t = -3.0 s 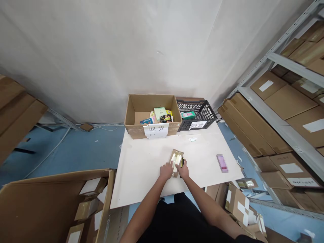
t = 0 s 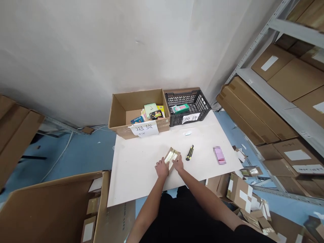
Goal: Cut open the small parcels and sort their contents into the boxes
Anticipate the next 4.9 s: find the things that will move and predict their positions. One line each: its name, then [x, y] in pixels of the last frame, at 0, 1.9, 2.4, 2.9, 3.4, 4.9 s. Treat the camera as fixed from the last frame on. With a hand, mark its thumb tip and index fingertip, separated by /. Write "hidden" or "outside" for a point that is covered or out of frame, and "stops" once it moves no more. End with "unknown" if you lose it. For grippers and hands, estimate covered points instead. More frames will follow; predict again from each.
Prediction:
small taped cardboard parcel: [172, 158] [180, 158] [176, 159] [180, 158] [174, 153] [148, 155]
white wrapping sheet: hidden [187, 158] [187, 158] [184, 159] [175, 151] [171, 150]
left hand: [166, 162]/[162, 157] [178, 158]/[177, 157] [167, 161]/[162, 157] [180, 173]/[179, 168] [173, 165]/[172, 165] [144, 167]/[144, 167]
right hand: [174, 159]/[179, 154] [180, 156]/[182, 149] unknown

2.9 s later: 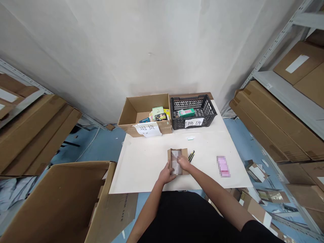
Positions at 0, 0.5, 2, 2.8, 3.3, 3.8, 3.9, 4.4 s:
small taped cardboard parcel: [178, 161] [172, 156] [148, 153] [140, 153] stops
white wrapping sheet: [176, 162] [170, 154] [165, 151] [171, 154] [170, 159] [173, 158] stops
flat peach-colored picture card: hidden hidden hidden hidden [170, 156] [169, 155] [171, 156] [168, 138]
left hand: [175, 176]/[175, 172] [169, 168]/[169, 167] [142, 164]/[143, 164] [170, 166]/[173, 158] [155, 169]/[154, 163] [169, 160]/[168, 159] [169, 159]/[169, 159] [163, 144]/[164, 140]
right hand: [180, 163]/[177, 162] [172, 165]/[168, 151] [170, 147]/[165, 142] [183, 164]/[182, 156] [179, 163]/[176, 154] [176, 167]/[171, 159] [176, 166]/[173, 158] [175, 141]/[174, 138]

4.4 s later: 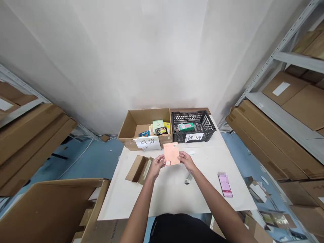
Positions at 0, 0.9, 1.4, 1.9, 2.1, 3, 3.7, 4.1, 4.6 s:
small taped cardboard parcel: [140, 169] [140, 169] [140, 169] [140, 169] [140, 169] [140, 169] [140, 169] [140, 173] [147, 177]
white wrapping sheet: [173, 179] [173, 179] [173, 179] [173, 179] [173, 179] [173, 175] [166, 163] [145, 167] [155, 165]
flat peach-colored picture card: [171, 153] [177, 145] [178, 141] [179, 137] [170, 130] hidden hidden hidden hidden
left hand: [166, 160]/[166, 156] [172, 154]/[168, 143] [174, 146]/[171, 137] [174, 141]/[171, 135] [164, 132]/[162, 128] [164, 188]/[163, 180] [169, 182]/[171, 175] [140, 184]/[141, 179] [141, 192]/[143, 191]
right hand: [178, 157]/[177, 154] [187, 151]/[184, 142] [185, 147]/[184, 138] [185, 142]/[185, 137] [176, 133]/[176, 128] [181, 186]/[178, 180] [167, 170]/[167, 171] [148, 166]/[151, 163] unknown

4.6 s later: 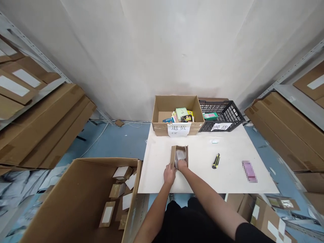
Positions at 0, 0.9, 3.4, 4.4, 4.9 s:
small taped cardboard parcel: [179, 157] [220, 143] hidden hidden hidden
white wrapping sheet: [201, 145] [221, 142] hidden hidden hidden
small cardboard parcel with white label: hidden hidden hidden [116, 221] [132, 216]
left hand: [174, 170]/[176, 169] [211, 158]/[212, 158] outside [121, 225]/[113, 226] [135, 213]/[127, 223]

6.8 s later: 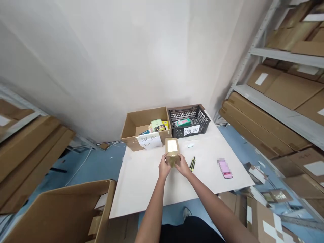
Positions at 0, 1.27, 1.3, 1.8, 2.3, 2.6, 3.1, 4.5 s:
black and yellow utility knife: [192, 163] [194, 163] [193, 164] [177, 151] [179, 155] [190, 169] [191, 156] [197, 165]
small cardboard parcel with white label: [172, 151] [180, 161] [180, 161] [180, 160] [180, 160] [181, 160] [179, 161] [177, 162]
left hand: [169, 163]/[167, 155] [179, 169]/[173, 154] [179, 169]/[173, 154] [180, 169]/[173, 153] [180, 169]/[173, 153] [181, 169]/[174, 153] [181, 169]/[173, 159] [174, 164]/[174, 159]
right hand: [177, 166]/[176, 155] [193, 165]/[195, 164] [193, 165]/[195, 164] [181, 154]/[178, 148] [180, 167]/[179, 156] [195, 177]/[189, 169] [186, 161]/[192, 154] [192, 161]/[195, 165]

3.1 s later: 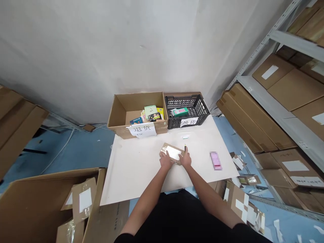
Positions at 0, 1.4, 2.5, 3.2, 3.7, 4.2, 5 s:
black and yellow utility knife: [186, 150] [191, 159] [185, 149] [188, 163] [182, 147] [176, 151] [163, 159]
small cardboard parcel with white label: [173, 153] [171, 154] [168, 157] [168, 157] [168, 156] [170, 156] [156, 158]
left hand: [174, 162]/[166, 151] [168, 157]/[168, 151] [169, 163]/[166, 154] [169, 162]/[165, 154] [162, 160]/[160, 155] [165, 161]/[165, 158] [148, 158]/[145, 151]
right hand: [180, 154]/[187, 147] [186, 154]/[188, 158] [182, 148]/[184, 151] [184, 159]/[187, 164] [176, 151]/[180, 150] unknown

